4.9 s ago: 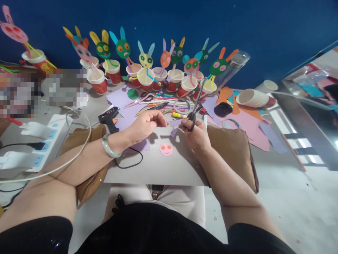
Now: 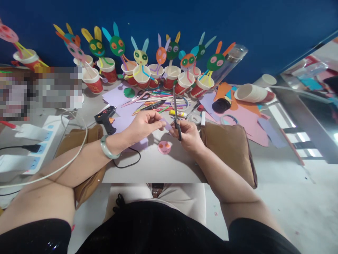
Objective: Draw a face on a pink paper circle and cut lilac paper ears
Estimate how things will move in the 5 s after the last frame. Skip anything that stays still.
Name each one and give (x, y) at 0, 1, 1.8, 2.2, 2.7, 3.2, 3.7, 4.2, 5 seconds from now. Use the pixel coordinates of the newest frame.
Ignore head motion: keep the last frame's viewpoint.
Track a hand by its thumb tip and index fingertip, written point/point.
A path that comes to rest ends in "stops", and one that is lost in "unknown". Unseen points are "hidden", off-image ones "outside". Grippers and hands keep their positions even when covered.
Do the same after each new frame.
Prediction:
black-handled scissors: (176, 118) (188, 112) (181, 115) (200, 105) (198, 105) (197, 106) (191, 108) (186, 111) (181, 116)
small lilac paper strip: (167, 125) (168, 123) (170, 123) (164, 111) (160, 123) (160, 127) stops
left hand: (168, 124)/(162, 125) (164, 129)/(161, 130) (167, 128)/(161, 130) (160, 118)/(157, 121) (157, 125)/(153, 129) (149, 117)/(150, 113) (151, 115)/(150, 115) (165, 119)/(161, 124) (161, 110)/(158, 112)
right hand: (165, 131)/(174, 132) (176, 118)/(181, 125) (169, 125)/(177, 128) (186, 110)/(189, 118) (186, 108)/(189, 118) (186, 109)/(189, 119) (180, 111)/(185, 120) (174, 115)/(178, 121) (174, 126)/(176, 130)

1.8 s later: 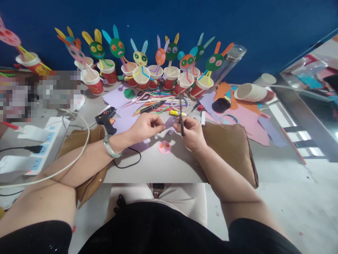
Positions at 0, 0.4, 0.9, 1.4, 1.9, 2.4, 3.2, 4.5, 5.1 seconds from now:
black-handled scissors: (181, 115) (199, 105) (198, 105) (197, 106) (190, 108) (185, 111) (181, 116) (171, 127) (174, 124)
small lilac paper strip: (170, 123) (164, 112) (160, 124) (160, 127) stops
small lilac paper piece: hidden hidden hidden hidden hidden (166, 117) (162, 113) (156, 108) (161, 111)
left hand: (167, 128)/(161, 130) (160, 118)/(157, 121) (157, 125)/(153, 129) (149, 117)/(150, 113) (151, 116)/(150, 116) (165, 120)/(161, 125) (161, 110)/(158, 112) (154, 98)/(151, 105) (168, 109)/(159, 116)
right hand: (168, 125)/(177, 128) (186, 110)/(188, 118) (186, 109)/(189, 118) (185, 109)/(189, 119) (180, 111)/(185, 120) (174, 115)/(178, 121) (174, 126)/(176, 130) (179, 138)/(176, 147) (189, 130)/(178, 145)

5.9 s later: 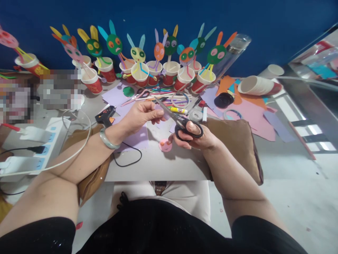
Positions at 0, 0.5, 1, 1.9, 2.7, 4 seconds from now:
black-handled scissors: (176, 119) (183, 115) (183, 114) (189, 115) (189, 112) (168, 121)
small lilac paper piece: (161, 111) (169, 120) (169, 131) (172, 128) (171, 121) (162, 110)
left hand: (166, 111)/(158, 117) (173, 121)/(165, 122) (170, 136)/(167, 135) (174, 131)/(171, 129) (174, 123)/(167, 123) (166, 109)/(158, 112)
right hand: (190, 121)/(191, 140) (166, 128)/(173, 128) (167, 127)/(175, 128) (172, 129)/(176, 128) (173, 123)/(178, 127) (160, 132)/(173, 134)

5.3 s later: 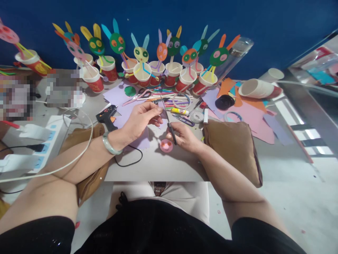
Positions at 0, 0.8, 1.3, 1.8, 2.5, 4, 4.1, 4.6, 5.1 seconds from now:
black-handled scissors: (168, 122) (168, 122) (169, 122) (169, 122) (173, 122) (179, 121) (177, 120) (176, 119) (172, 122)
small lilac paper piece: (161, 107) (161, 106) (161, 107) (161, 107) (161, 111) (169, 137) (170, 131) (169, 131) (165, 115)
left hand: (167, 107)/(157, 112) (167, 107)/(157, 112) (165, 107)/(157, 112) (164, 108)/(156, 112) (162, 109)/(157, 113) (175, 139)/(171, 142) (174, 131)/(168, 134) (168, 132)/(166, 133) (169, 112)/(160, 118)
right hand: (160, 134)/(173, 136) (162, 132)/(173, 137) (162, 131)/(174, 136) (163, 130)/(175, 136) (168, 131)/(179, 135) (170, 138)/(174, 135) (168, 134)/(174, 132) (167, 130)/(173, 131) (163, 138)/(166, 133)

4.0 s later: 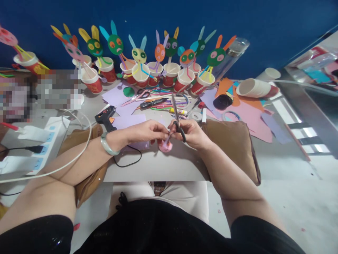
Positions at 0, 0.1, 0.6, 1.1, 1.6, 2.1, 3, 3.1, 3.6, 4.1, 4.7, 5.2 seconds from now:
black-handled scissors: (177, 121) (175, 120) (174, 119) (170, 122) (167, 123) (167, 123) (167, 123) (167, 123) (168, 122) (172, 120) (177, 117) (180, 116)
small lilac paper piece: (167, 137) (169, 131) (168, 131) (163, 115) (164, 115) (163, 115) (162, 115) (162, 115) (162, 115) (161, 114) (160, 115) (166, 133)
left hand: (174, 139)/(169, 142) (172, 131)/(167, 134) (167, 132)/(165, 133) (167, 112)/(159, 118) (169, 113)/(161, 118) (166, 112)/(160, 117) (165, 112)/(159, 116) (165, 111)/(159, 116) (165, 110)/(158, 115) (164, 110)/(158, 115) (163, 112)/(158, 116) (172, 132)/(165, 133)
right hand: (169, 138)/(173, 134) (166, 134)/(173, 132) (166, 130)/(172, 131) (162, 138)/(165, 133) (159, 138)/(165, 137) (163, 138)/(165, 138) (163, 133)/(167, 139) (163, 132)/(167, 139) (162, 131)/(170, 137) (167, 128)/(176, 135) (173, 126)/(174, 132) (166, 128)/(171, 128)

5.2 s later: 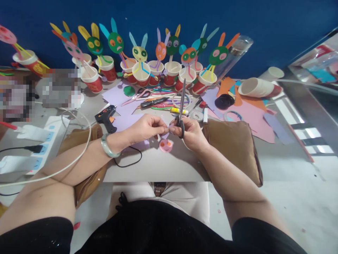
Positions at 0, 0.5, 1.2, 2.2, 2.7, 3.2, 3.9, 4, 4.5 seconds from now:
black-handled scissors: (181, 116) (184, 116) (197, 107) (186, 107) (172, 120) (177, 122) (176, 117) (175, 117) (176, 122)
small lilac paper piece: (166, 133) (167, 133) (167, 122) (161, 116) (158, 121) (167, 125) (144, 104) (141, 104) (129, 102)
lilac paper scrap: hidden hidden (173, 129) (173, 129) (173, 129) (168, 131) (144, 106) (141, 106) (131, 105)
left hand: (173, 132)/(165, 133) (175, 132)/(173, 137) (169, 123)/(163, 124) (161, 121)/(156, 119) (159, 124)/(155, 124) (167, 130)/(164, 127) (143, 110)/(141, 111) (140, 111)/(139, 111) (126, 110)/(129, 110)
right hand: (167, 128)/(171, 128) (171, 128)/(174, 128) (180, 113)/(180, 119) (179, 113)/(184, 118) (176, 125)/(178, 127) (171, 129)/(179, 128) (176, 121)/(183, 124) (176, 122)/(184, 125) (177, 126)/(181, 128)

